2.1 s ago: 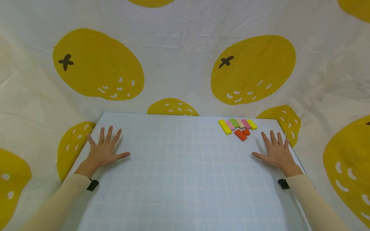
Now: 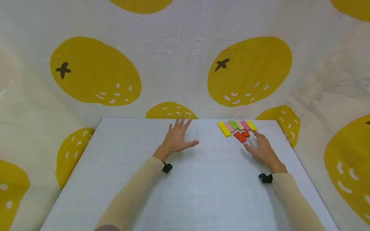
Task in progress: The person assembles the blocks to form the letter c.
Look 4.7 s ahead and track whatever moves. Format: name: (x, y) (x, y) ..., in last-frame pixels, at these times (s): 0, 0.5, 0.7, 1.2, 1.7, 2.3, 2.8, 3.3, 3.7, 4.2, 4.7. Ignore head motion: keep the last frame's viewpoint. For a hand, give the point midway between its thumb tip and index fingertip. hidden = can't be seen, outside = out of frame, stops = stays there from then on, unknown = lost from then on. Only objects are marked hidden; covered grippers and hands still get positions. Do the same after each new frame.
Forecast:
long yellow block: (224, 129) (224, 129) (224, 129) (224, 129) (224, 129) (225, 129) (223, 131) (221, 135) (218, 137) (208, 139) (198, 140)
red rectangular block: (240, 137) (240, 137) (240, 137) (240, 137) (239, 138) (238, 138) (238, 139) (237, 141) (235, 143) (229, 147) (219, 150)
left hand: (194, 130) (209, 134) (213, 135) (221, 134) (225, 131) (225, 131) (223, 134) (221, 137) (218, 140) (208, 141) (197, 143)
right hand: (249, 138) (245, 137) (244, 137) (242, 138) (239, 138) (238, 139) (237, 141) (236, 142) (234, 144) (228, 149) (218, 153)

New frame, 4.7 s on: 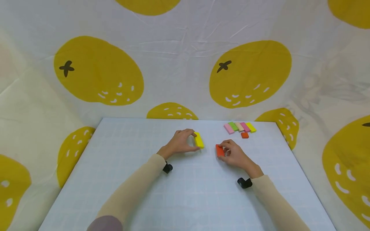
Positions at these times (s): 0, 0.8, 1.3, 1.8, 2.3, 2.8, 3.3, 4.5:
long yellow block: (198, 141) (183, 145) (177, 150) (175, 153) stops
red rectangular block: (220, 151) (203, 159) (194, 165) (188, 170) (188, 169) (187, 169) (186, 169) (183, 167)
left hand: (197, 144) (181, 150) (175, 155) (172, 158) (172, 159) (171, 158) (173, 154) (174, 153)
right hand: (219, 153) (201, 163) (193, 168) (186, 173) (187, 171) (187, 171) (185, 171) (181, 169)

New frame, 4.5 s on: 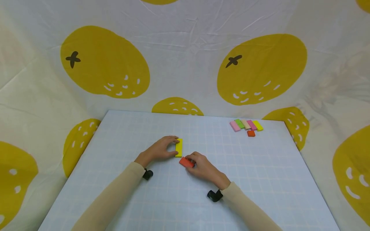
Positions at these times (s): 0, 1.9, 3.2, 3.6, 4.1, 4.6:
right hand: (185, 165) (181, 168) (180, 168) (188, 160) (217, 136) (230, 127)

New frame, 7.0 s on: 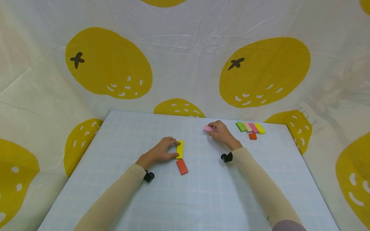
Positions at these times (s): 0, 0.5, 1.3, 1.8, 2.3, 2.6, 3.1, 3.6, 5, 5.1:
light pink block: (208, 129) (198, 130) (187, 136) (185, 136) (186, 136) (186, 135) stops
right hand: (208, 130) (198, 131) (187, 136) (187, 133) (188, 134) (187, 133) (185, 132) stops

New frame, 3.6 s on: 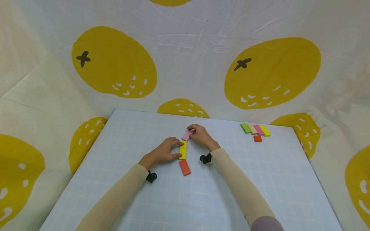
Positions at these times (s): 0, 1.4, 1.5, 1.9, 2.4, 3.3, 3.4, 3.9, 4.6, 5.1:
green block: (246, 128) (246, 128) (246, 128) (246, 128) (246, 128) (246, 128) (246, 128) (241, 127) (240, 129) (238, 129)
right hand: (187, 133) (187, 133) (187, 133) (187, 133) (188, 133) (222, 123) (229, 124) (238, 127) (242, 129) (240, 130)

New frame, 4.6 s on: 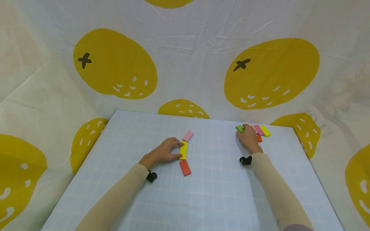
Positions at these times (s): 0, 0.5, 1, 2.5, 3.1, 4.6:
green block: (240, 129) (238, 129) (233, 130) (206, 126) (199, 127) (198, 129)
right hand: (242, 129) (240, 130) (234, 130) (206, 127) (199, 127) (200, 129)

